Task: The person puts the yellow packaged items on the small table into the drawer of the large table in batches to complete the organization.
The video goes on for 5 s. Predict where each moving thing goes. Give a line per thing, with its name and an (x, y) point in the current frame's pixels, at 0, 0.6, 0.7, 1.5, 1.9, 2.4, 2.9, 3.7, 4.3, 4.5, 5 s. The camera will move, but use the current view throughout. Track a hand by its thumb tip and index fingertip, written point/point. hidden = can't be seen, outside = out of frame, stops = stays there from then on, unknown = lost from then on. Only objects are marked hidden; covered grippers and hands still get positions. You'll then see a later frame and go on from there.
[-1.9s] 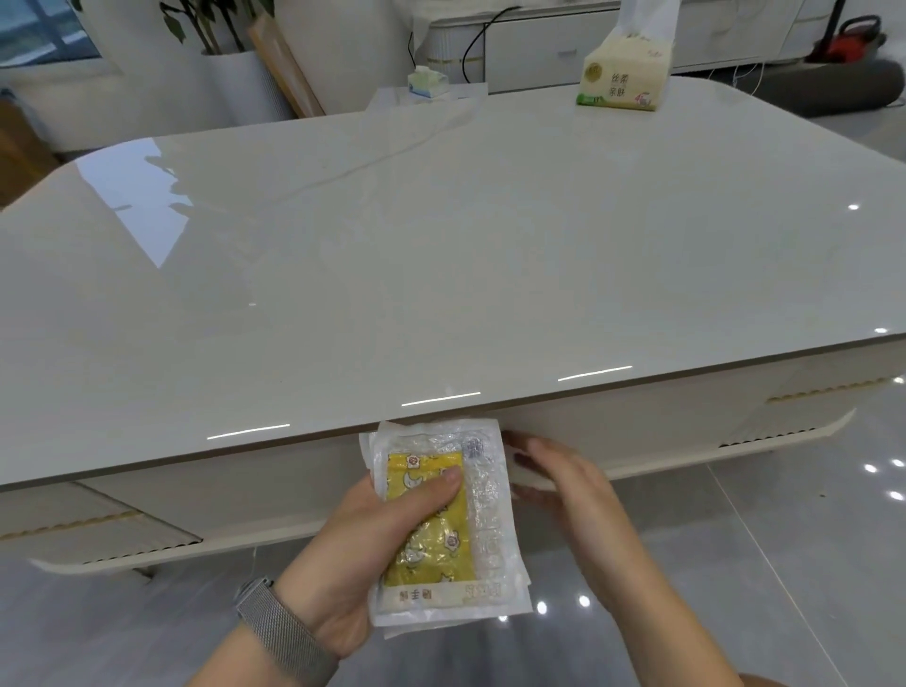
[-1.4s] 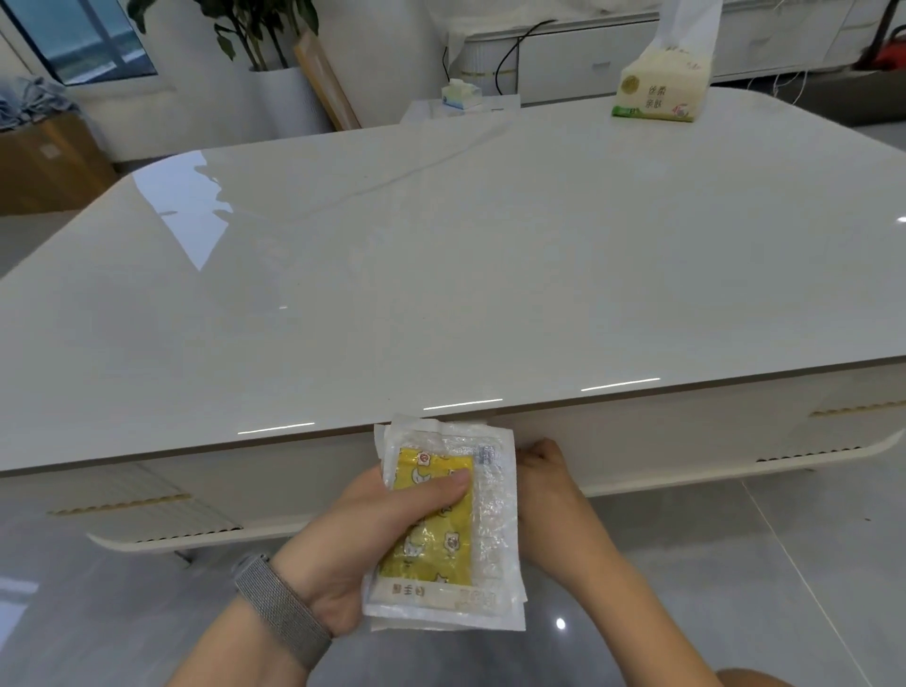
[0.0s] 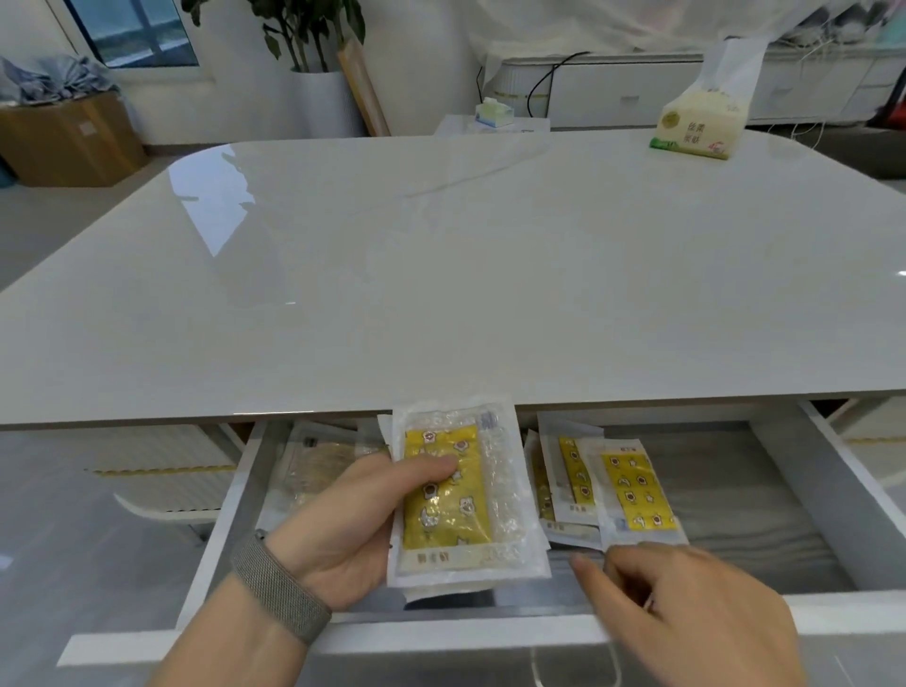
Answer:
white table drawer: (566, 581) (547, 606) stops
stack of yellow packets: (460, 499) (515, 537) (541, 544) (732, 517) (719, 507) (688, 512) (689, 526) (689, 526) (655, 502) (622, 493) (623, 502)
left hand: (459, 478)/(484, 473) (512, 516)/(509, 476) (532, 514)/(525, 468) (493, 540)/(485, 502) (490, 524)/(488, 491) (490, 522)/(487, 485) (484, 511)/(485, 475) (461, 526)/(464, 513) (441, 578)/(484, 493) (423, 558)/(484, 487) (446, 501)/(439, 463)
right hand: (562, 532)/(624, 590) (600, 492)/(570, 467) (552, 479)/(528, 453) (715, 494)/(721, 495) (701, 483)/(698, 484) (676, 479)/(671, 476) (614, 547)/(568, 460) (615, 493)/(602, 467) (632, 492)/(672, 473) (599, 486)/(630, 476) (626, 454)/(645, 447)

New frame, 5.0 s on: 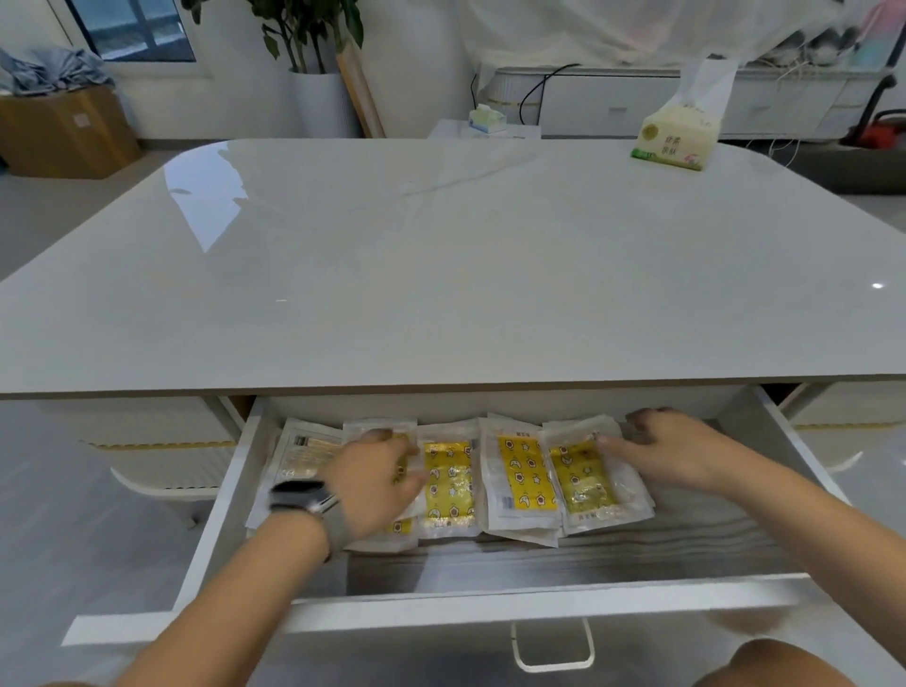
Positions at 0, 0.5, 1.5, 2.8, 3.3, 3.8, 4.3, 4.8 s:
white table drawer: (521, 552) (516, 540) (495, 440) hidden hidden hidden hidden hidden
left hand: (432, 471)/(426, 440) (461, 457)/(444, 455) (419, 499)/(398, 483) unknown
right hand: (595, 431)/(614, 427) (549, 590)/(624, 615) (511, 472)/(537, 455) unknown

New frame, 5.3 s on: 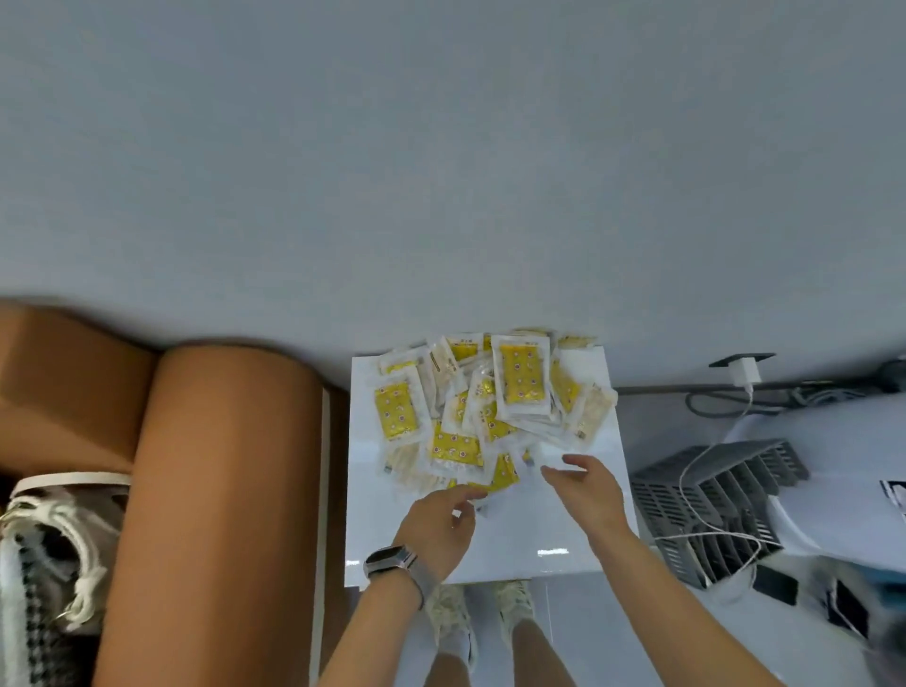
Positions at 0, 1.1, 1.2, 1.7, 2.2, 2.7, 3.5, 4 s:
stack of yellow packets: (522, 374) (498, 413) (495, 434) (472, 455) (458, 456) (489, 452) (503, 454) (503, 452)
left hand: (468, 502)/(488, 490) (500, 398)/(503, 398) (501, 406)/(500, 401) (476, 430)/(472, 420) (464, 431)/(458, 420) (498, 428)/(495, 420) (510, 430)/(505, 423) (507, 428)/(503, 415)
right hand: (542, 468)/(561, 458) (506, 403)/(503, 400) (510, 423)/(501, 424) (555, 395)/(571, 359) (558, 394)/(577, 374) (563, 407)/(571, 391) (535, 400)/(546, 384) (567, 400)/(557, 397)

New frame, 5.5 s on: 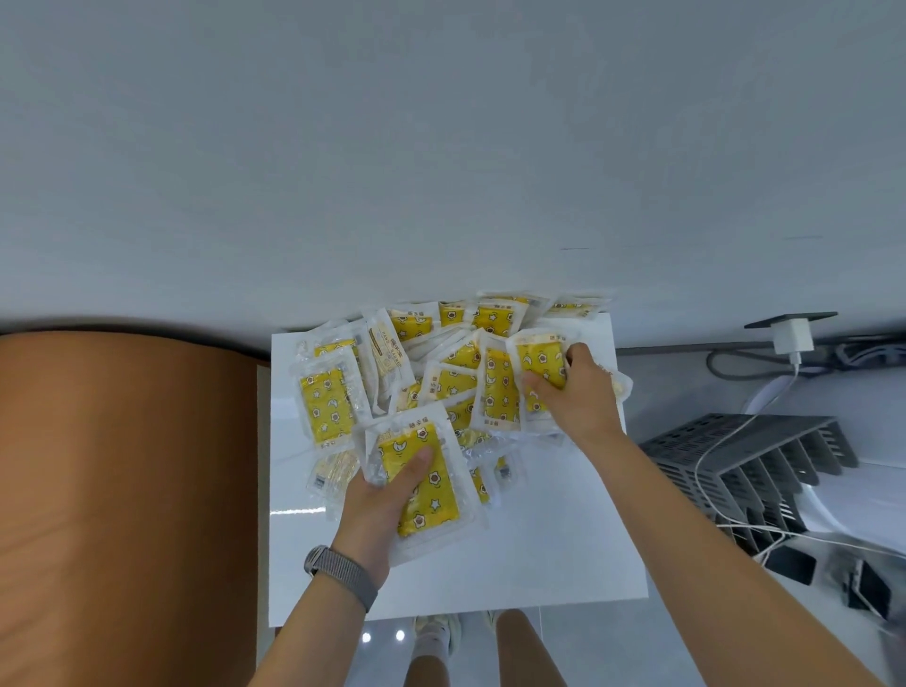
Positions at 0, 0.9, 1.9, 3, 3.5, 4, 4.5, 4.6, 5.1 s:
stack of yellow packets: (419, 479) outside hidden hidden hidden outside outside outside outside
left hand: (428, 452)/(423, 439) outside unknown

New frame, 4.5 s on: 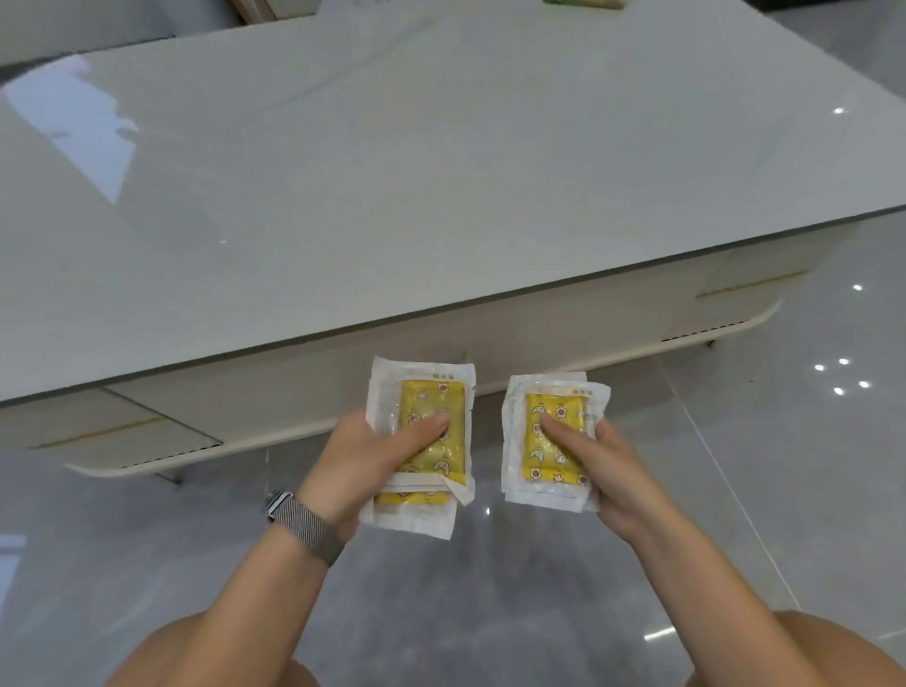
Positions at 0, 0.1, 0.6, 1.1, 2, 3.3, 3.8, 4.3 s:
white table drawer: (439, 347) (439, 347) (439, 347) (439, 347) (431, 380) (449, 476) (437, 479) (437, 479)
stack of yellow packets: (422, 442) (411, 446) (467, 451) (441, 431) (292, 410) (339, 420) (406, 425) (632, 351)
left hand: (445, 419)/(447, 420) (437, 427)/(440, 427) (460, 412)/(487, 424) (461, 416)/(476, 410) (301, 382)/(337, 361) (354, 399)/(365, 370) (342, 374)/(426, 374) (360, 403)/(352, 404)
right hand: (538, 417)/(535, 409) (536, 418)/(524, 414) (508, 419)/(487, 416) (442, 408)/(439, 395) (426, 333)/(437, 347) (453, 459)/(507, 512) (403, 407)/(395, 402) (597, 347)/(639, 342)

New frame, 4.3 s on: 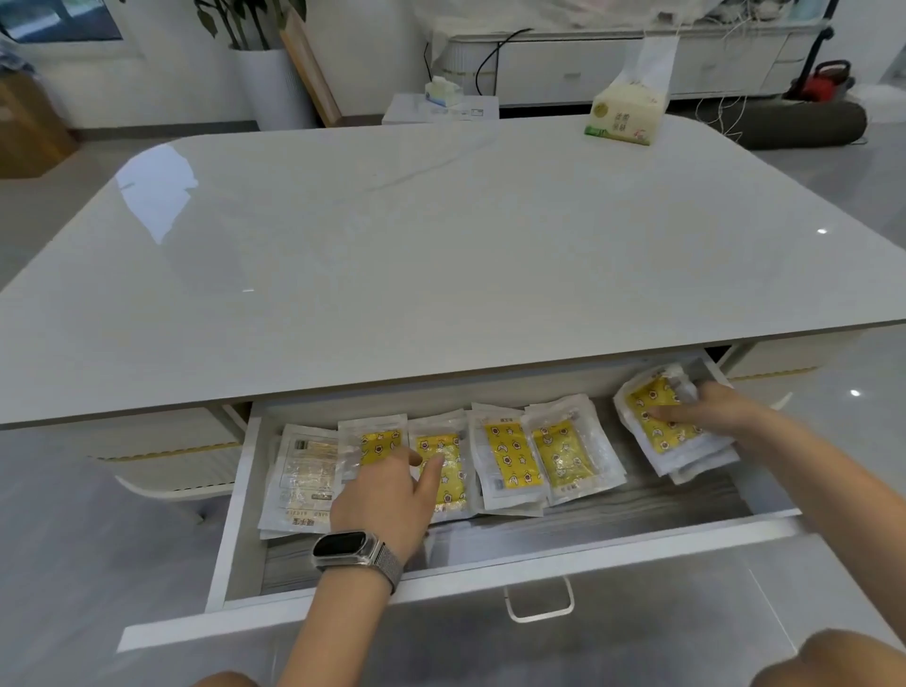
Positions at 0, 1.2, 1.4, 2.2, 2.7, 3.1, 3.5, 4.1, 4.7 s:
white table drawer: (503, 517) (503, 517) (503, 517) (506, 487) (499, 436) (469, 412) (455, 405) (455, 405) hidden
stack of yellow packets: (671, 421) (634, 428) (633, 428) (616, 402) hidden hidden hidden hidden hidden
left hand: (440, 441)/(423, 444) (439, 441)/(432, 449) (426, 454)/(425, 459) (421, 429)/(404, 467) (418, 451)/(411, 465) (409, 450)/(369, 406) (387, 457)/(359, 432) unknown
right hand: (638, 415)/(672, 416) (616, 411)/(642, 402) (621, 423)/(654, 388) (498, 517)/(503, 525) (483, 423)/(492, 458) (466, 398)/(480, 406) (471, 422)/(469, 401) unknown

